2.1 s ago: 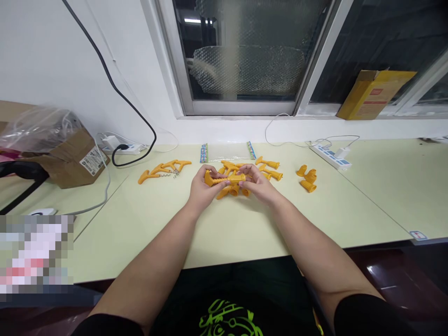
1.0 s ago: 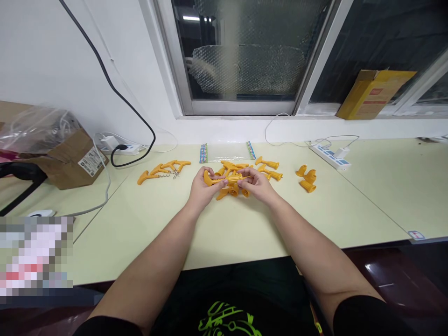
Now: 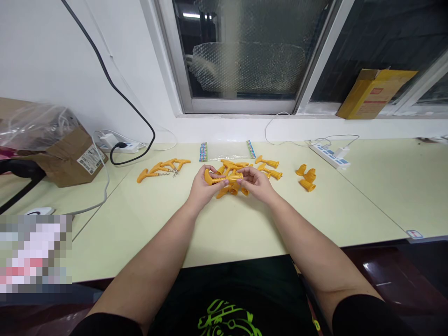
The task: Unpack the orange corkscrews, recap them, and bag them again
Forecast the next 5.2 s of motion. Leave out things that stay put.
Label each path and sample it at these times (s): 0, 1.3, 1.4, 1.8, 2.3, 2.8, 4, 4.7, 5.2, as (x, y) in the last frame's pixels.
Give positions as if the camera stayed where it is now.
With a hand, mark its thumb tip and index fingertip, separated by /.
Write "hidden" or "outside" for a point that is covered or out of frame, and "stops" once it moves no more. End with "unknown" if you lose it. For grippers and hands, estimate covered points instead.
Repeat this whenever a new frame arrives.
orange T-handle corkscrew: (210, 178) (219, 187) (220, 188) (214, 182) (218, 187) (200, 171) (203, 182) stops
orange corkscrew cap: (236, 176) (240, 184) (241, 186) (241, 180) (240, 185) (215, 162) (212, 170) stops
left hand: (230, 182)/(216, 173) (236, 190)/(231, 186) (237, 192)/(234, 188) (235, 185)/(223, 183) (235, 190)/(224, 190) (212, 172)/(208, 169) (190, 179)/(188, 172) (186, 178)/(182, 177) (170, 159)/(162, 159)
right hand: (237, 181)/(238, 174) (238, 175)/(243, 185) (238, 175)/(244, 186) (238, 181)/(242, 179) (236, 177)/(246, 183) (248, 169)/(247, 172) (283, 169)/(291, 162) (285, 169)/(286, 166) (292, 169)/(294, 162)

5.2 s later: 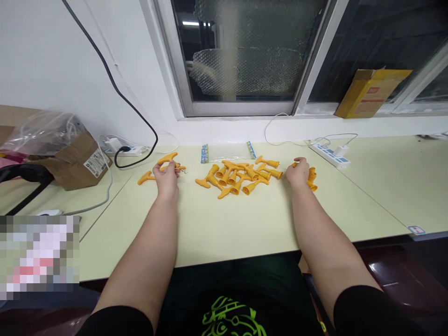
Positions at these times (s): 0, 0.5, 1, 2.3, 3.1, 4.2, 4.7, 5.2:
orange T-handle corkscrew: (167, 160) (200, 165) (208, 170) (216, 176) (213, 176) (209, 174) (212, 174) (215, 178)
orange corkscrew cap: (295, 165) (260, 168) (246, 174) (241, 180) (237, 177) (234, 176) (235, 177) (238, 182)
left hand: (172, 161)/(165, 161) (209, 171)/(204, 167) (216, 175)/(210, 171) (234, 184)/(219, 178) (233, 183)/(216, 177) (227, 174)/(213, 176) (230, 176)/(214, 175) (235, 184)/(217, 181)
right hand: (292, 168)/(294, 161) (255, 168)/(255, 163) (242, 179)/(244, 171) (235, 180)/(238, 183) (240, 172)/(240, 179) (236, 182)/(237, 173) (235, 183)/(237, 173) (239, 174)/(239, 183)

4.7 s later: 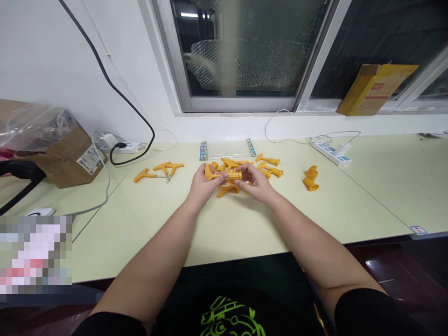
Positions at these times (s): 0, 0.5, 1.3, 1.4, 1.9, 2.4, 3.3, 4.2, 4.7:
orange T-handle corkscrew: (210, 174) (214, 178) (218, 183) (217, 178) (223, 184) (220, 182) (217, 171) (215, 187) (221, 176)
orange corkscrew cap: (235, 175) (238, 181) (239, 179) (237, 175) (239, 182) (240, 180) (237, 173) (230, 186) (239, 175)
left hand: (229, 175)/(213, 173) (234, 183)/(216, 179) (235, 186)/(222, 182) (233, 182)/(221, 179) (235, 189)/(229, 186) (233, 186)/(225, 181) (221, 169)/(220, 169) (222, 169)/(217, 184) (224, 181)/(227, 171)
right hand: (235, 182)/(237, 171) (239, 172)/(239, 181) (239, 170)/(242, 182) (239, 172)/(239, 177) (237, 171)/(241, 184) (238, 170)/(239, 182) (236, 179)/(239, 172) (237, 182)/(236, 174) (241, 170)/(248, 178)

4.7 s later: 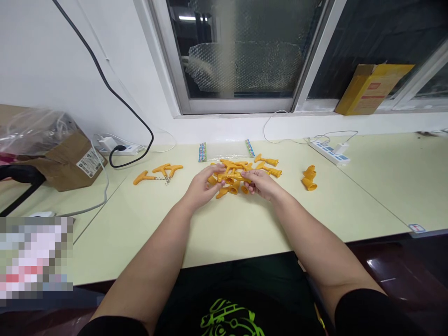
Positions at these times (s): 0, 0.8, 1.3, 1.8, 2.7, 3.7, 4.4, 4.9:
orange T-handle corkscrew: (220, 177) (217, 175) (216, 171) (191, 163) (199, 173) stops
orange corkscrew cap: (238, 176) (241, 174) (240, 175) (196, 180) (191, 184) stops
orange T-handle corkscrew: (162, 168) (162, 168) (162, 168) (162, 168) (162, 168) (174, 169) (205, 176) (207, 172)
orange corkscrew cap: (310, 169) (310, 169) (310, 169) (310, 169) hidden (303, 158) (253, 170) (246, 171)
left hand: (223, 182)/(226, 173) (213, 169)/(219, 169) (222, 178)/(216, 159) (195, 162)/(188, 166) (180, 175)/(180, 171) (169, 156)/(168, 159) (213, 171)/(209, 167) (212, 168)/(210, 165)
right hand: (239, 171)/(247, 179) (239, 179)/(239, 172) (236, 180)/(239, 174) (231, 193)/(230, 182) (298, 164)/(306, 158) (304, 156)/(307, 153) (254, 173)/(256, 166) (247, 175)/(249, 168)

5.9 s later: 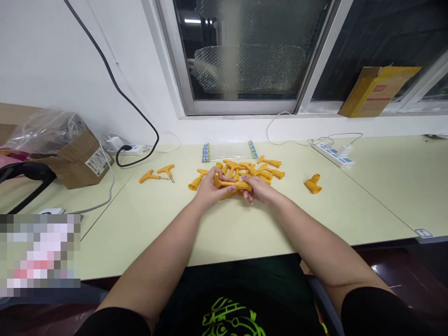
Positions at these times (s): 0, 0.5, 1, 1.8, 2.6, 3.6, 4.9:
orange corkscrew cap: (243, 186) (239, 183) (241, 188) (248, 175) hidden hidden hidden
orange T-handle corkscrew: (167, 169) (167, 169) (167, 169) (167, 169) (180, 172) (178, 174) (211, 178)
orange corkscrew cap: (315, 178) (315, 178) (315, 178) (315, 178) hidden (293, 170) (251, 169)
left hand: (237, 188)/(220, 180) (234, 183)/(217, 177) (237, 186)/(220, 184) (205, 170)/(200, 165) (190, 179)/(189, 175) (188, 180)/(188, 177) (226, 179)/(221, 177)
right hand: (239, 175)/(238, 186) (241, 171)/(243, 185) (237, 177)/(237, 188) (245, 177)/(251, 175) (292, 172)/(298, 169) (292, 172)/(298, 165) (253, 172)/(257, 164)

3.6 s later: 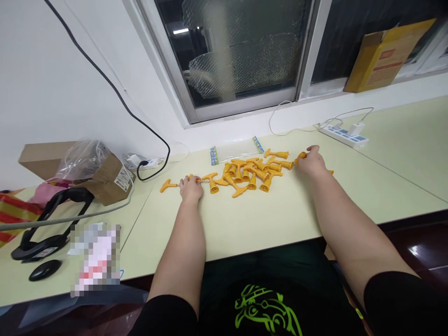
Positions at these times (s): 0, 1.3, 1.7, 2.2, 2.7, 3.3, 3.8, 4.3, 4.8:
orange T-handle corkscrew: (192, 178) (222, 177) (221, 174) (231, 181) (234, 180) (236, 185) (253, 166) hidden hidden
orange corkscrew cap: (301, 158) (257, 162) (259, 161) (250, 171) (257, 177) (254, 179) (264, 172) hidden hidden
orange T-handle corkscrew: (167, 186) (167, 186) (167, 186) (167, 186) (167, 186) (167, 186) (167, 186) (181, 179) (190, 179)
left hand: (201, 182)/(201, 180) (236, 176)/(231, 175) (235, 174)/(231, 173) (240, 173)/(237, 177) (251, 183)/(237, 180) (249, 187)/(244, 185) (197, 179)/(188, 170) (192, 192)/(190, 180) (198, 181)/(195, 180)
right hand: (301, 160)/(307, 151) (260, 166)/(264, 158) (261, 164)/(264, 157) (254, 177)/(258, 169) (251, 172)/(254, 176) (246, 174)/(256, 182) (261, 167)/(268, 165) (292, 157)/(296, 154) (295, 159)/(296, 154)

